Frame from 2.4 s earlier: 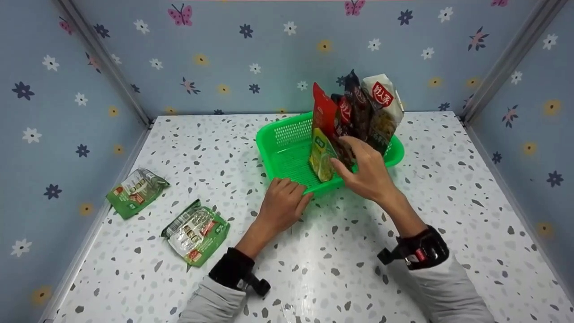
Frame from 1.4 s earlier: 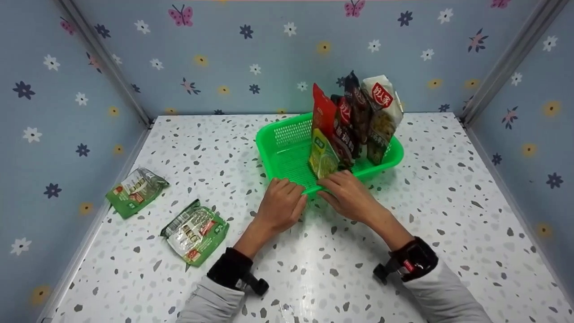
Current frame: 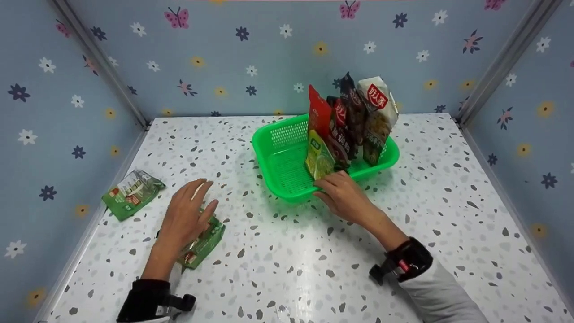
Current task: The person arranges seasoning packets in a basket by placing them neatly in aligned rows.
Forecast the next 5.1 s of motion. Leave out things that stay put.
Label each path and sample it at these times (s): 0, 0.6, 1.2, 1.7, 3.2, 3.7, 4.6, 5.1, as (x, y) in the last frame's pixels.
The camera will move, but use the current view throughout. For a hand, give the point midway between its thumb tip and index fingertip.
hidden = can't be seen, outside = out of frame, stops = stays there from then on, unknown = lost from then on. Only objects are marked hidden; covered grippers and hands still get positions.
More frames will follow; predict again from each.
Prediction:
green and orange seasoning packet: (199, 239) (199, 239) (193, 235) (197, 231) (286, 151) (300, 146) (328, 168) (332, 182)
left hand: (208, 188) (172, 204) (177, 218) (181, 212) (259, 136) (270, 135) (298, 152) (319, 189)
right hand: (306, 186) (306, 186) (306, 187) (306, 186) (307, 148) (311, 147) (333, 154) (333, 164)

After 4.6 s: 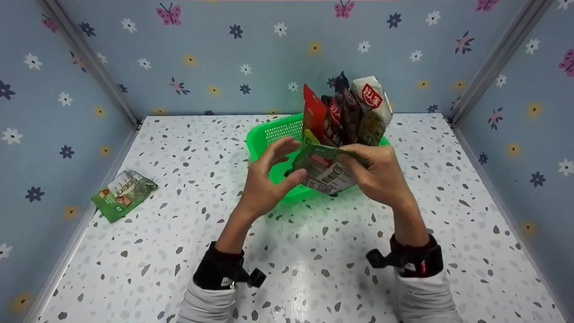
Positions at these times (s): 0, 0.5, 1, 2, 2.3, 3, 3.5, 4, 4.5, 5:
green and orange seasoning packet: (324, 168) (328, 182) (328, 181) (295, 144) (293, 140) (306, 149) (307, 150) (312, 147) (328, 139) (340, 129)
left hand: (294, 151) (315, 188) (314, 187) (279, 150) (277, 151) (293, 158) (295, 160) (298, 160) (296, 166) (273, 181)
right hand: (329, 153) (328, 163) (328, 163) (324, 140) (308, 152) (302, 155) (307, 156) (312, 156) (334, 155) (347, 148)

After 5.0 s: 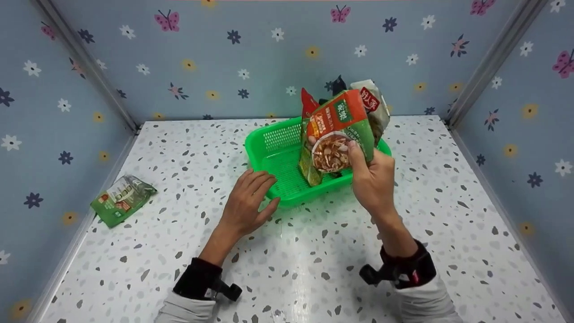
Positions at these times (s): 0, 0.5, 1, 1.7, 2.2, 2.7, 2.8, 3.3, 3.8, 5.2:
green and orange seasoning packet: (338, 132) (341, 131) (328, 137) (311, 165) (309, 174) stops
left hand: (272, 184) (277, 193) (282, 199) (298, 211) stops
right hand: (345, 151) (346, 148) (332, 150) (313, 168) (310, 175) (316, 177) stops

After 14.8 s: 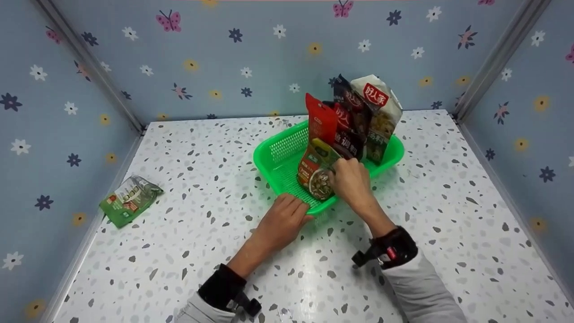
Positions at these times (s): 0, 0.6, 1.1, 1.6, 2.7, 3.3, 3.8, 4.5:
right hand: (326, 170) (320, 172) (316, 175) (323, 173) (321, 174) (320, 173) (318, 176) (314, 179)

